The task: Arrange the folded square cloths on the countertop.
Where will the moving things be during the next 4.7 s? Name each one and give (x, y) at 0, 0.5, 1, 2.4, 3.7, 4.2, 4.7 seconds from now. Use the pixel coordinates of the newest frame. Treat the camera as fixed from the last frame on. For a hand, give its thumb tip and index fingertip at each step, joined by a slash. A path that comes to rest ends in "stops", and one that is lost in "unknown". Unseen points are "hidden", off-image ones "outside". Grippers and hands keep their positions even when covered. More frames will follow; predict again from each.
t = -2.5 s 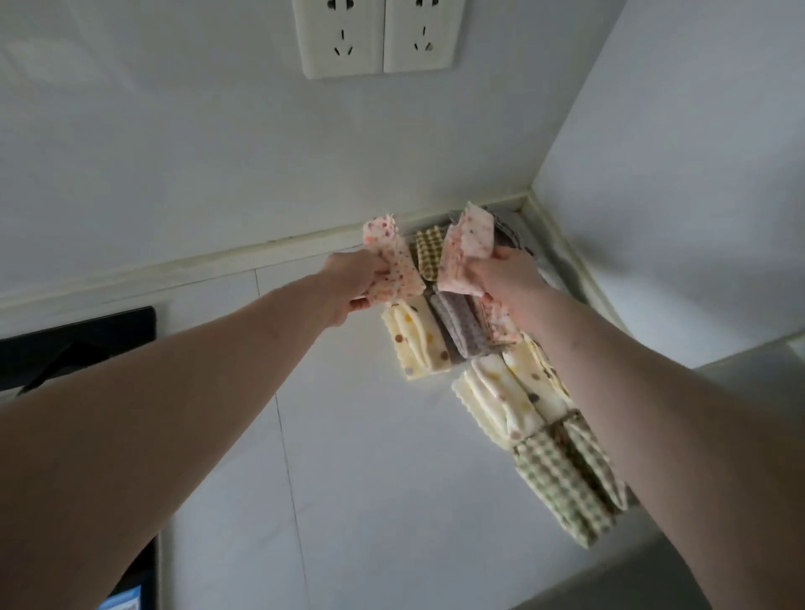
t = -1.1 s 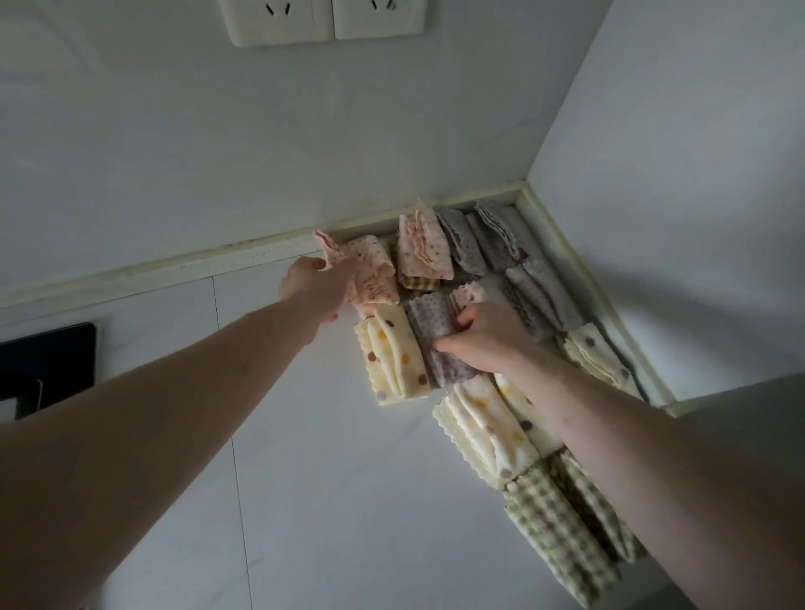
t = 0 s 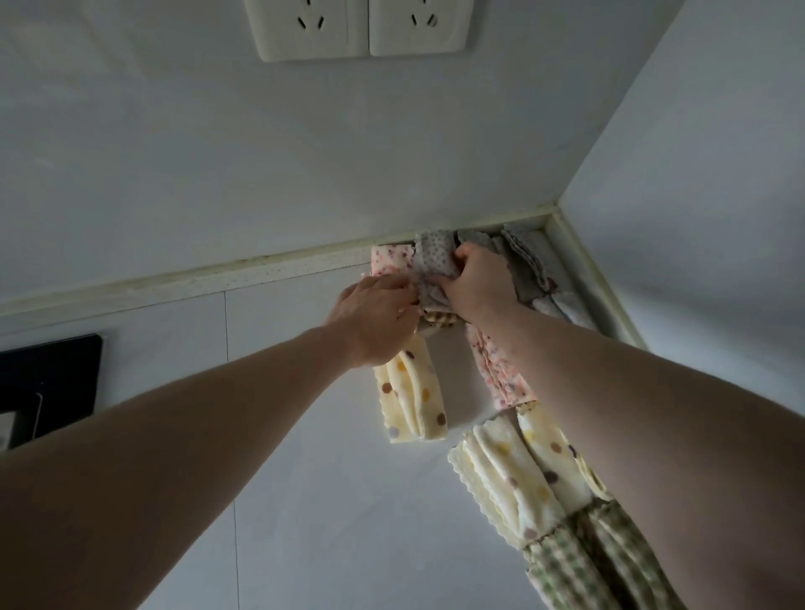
pink floral cloth: (392, 262) (400, 311) stops
gray speckled cloth: (435, 264) (455, 267) stops
yellow polka-dot cloth: (411, 392) (412, 385) (395, 266) (479, 286) stops
pink floral cloth: (501, 369) (501, 369) (505, 361) (513, 253) stops
cream polka-dot cloth: (506, 480) (506, 480) (506, 480) (506, 480) (485, 445) (523, 356) (472, 265)
cream polka-dot cloth: (556, 454) (556, 454) (556, 454) (556, 454) (540, 455) (611, 307) (535, 251)
left hand: (411, 304)/(427, 309) (428, 386)/(379, 377) (402, 256)/(380, 260) (460, 299)/(458, 273) (480, 430)/(465, 414) (514, 348)/(497, 331) (473, 241)/(458, 230)
right hand: (429, 275)/(452, 262) (471, 267)/(467, 244) (527, 352)/(519, 340) (541, 275)/(547, 270) (558, 425)/(548, 440) (604, 291)/(609, 290) (529, 237)/(536, 237)

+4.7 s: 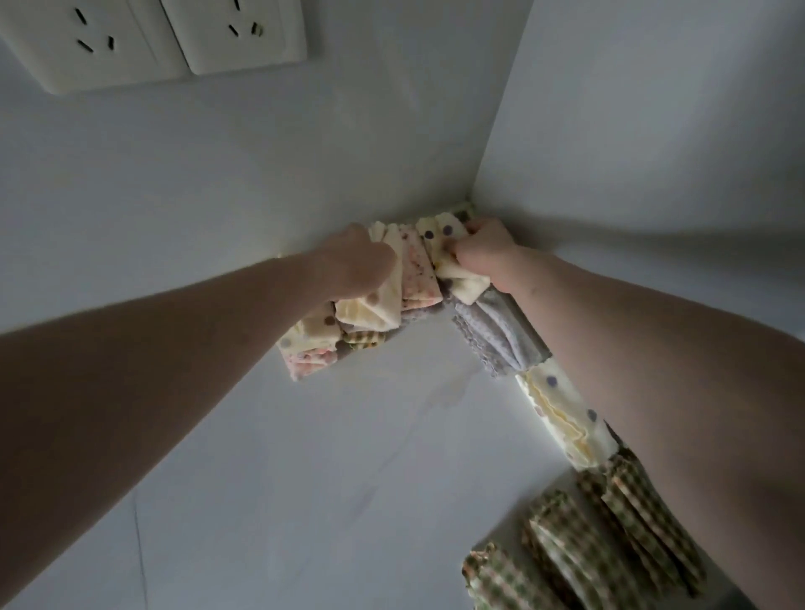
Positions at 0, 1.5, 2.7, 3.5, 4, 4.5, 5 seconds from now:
cream polka-dot cloth: (375, 284) (399, 297) stops
cream polka-dot cloth: (450, 254) (475, 246) stops
green gingham cloth: (506, 581) (506, 581) (338, 279) (349, 293) stops
green gingham cloth: (581, 553) (581, 553) (377, 244) (395, 251) stops
gray speckled cloth: (499, 331) (499, 331) (499, 331) (499, 331) (507, 321) (461, 339) (489, 296)
cream polka-dot cloth: (567, 414) (567, 414) (567, 414) (567, 414) (565, 412) (538, 449) (546, 418)
left hand: (377, 256)/(364, 245) (525, 467)/(485, 433) (322, 249)/(335, 238) (482, 347)/(483, 324) (524, 352)/(476, 347) (490, 359)/(438, 369) (487, 328)/(475, 324)
right hand: (442, 240)/(451, 238) (576, 445)/(570, 425) (383, 230)/(386, 242) (581, 388)/(584, 372) (563, 431)/(573, 411) (556, 447)/(550, 456) (536, 416)/(545, 421)

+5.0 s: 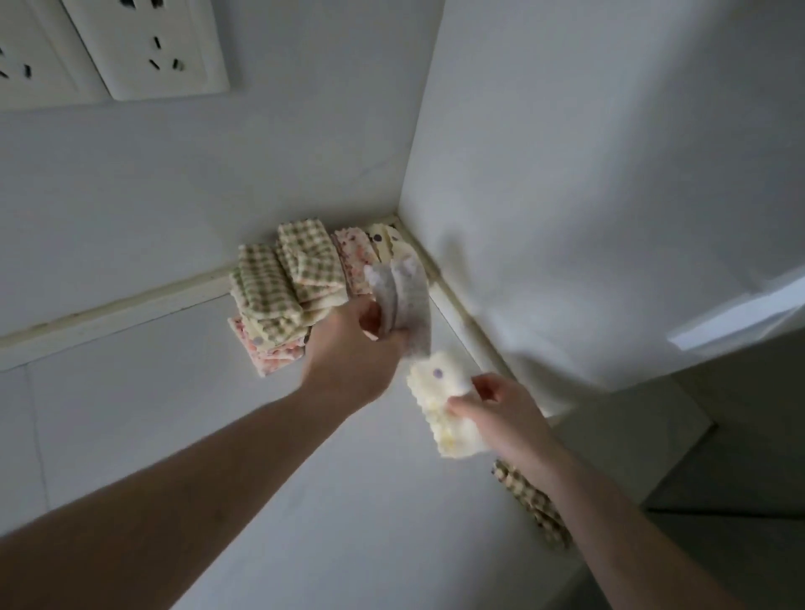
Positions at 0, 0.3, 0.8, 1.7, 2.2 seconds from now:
gray speckled cloth: (402, 302) (369, 221) (375, 258) (355, 249) (355, 249)
cream polka-dot cloth: (447, 402) (418, 256) (393, 247) (397, 256) (397, 256)
brown gingham cloth: (533, 502) (533, 502) (533, 502) (521, 508) (423, 258)
left hand: (402, 329)/(392, 327) (365, 234)/(344, 229) (360, 253)/(352, 264) (374, 363)/(381, 329) (332, 294)/(341, 257)
right hand: (449, 405)/(457, 409) (429, 261)/(428, 261) (410, 234)/(417, 231) (513, 508)/(524, 487) (430, 263)/(425, 241)

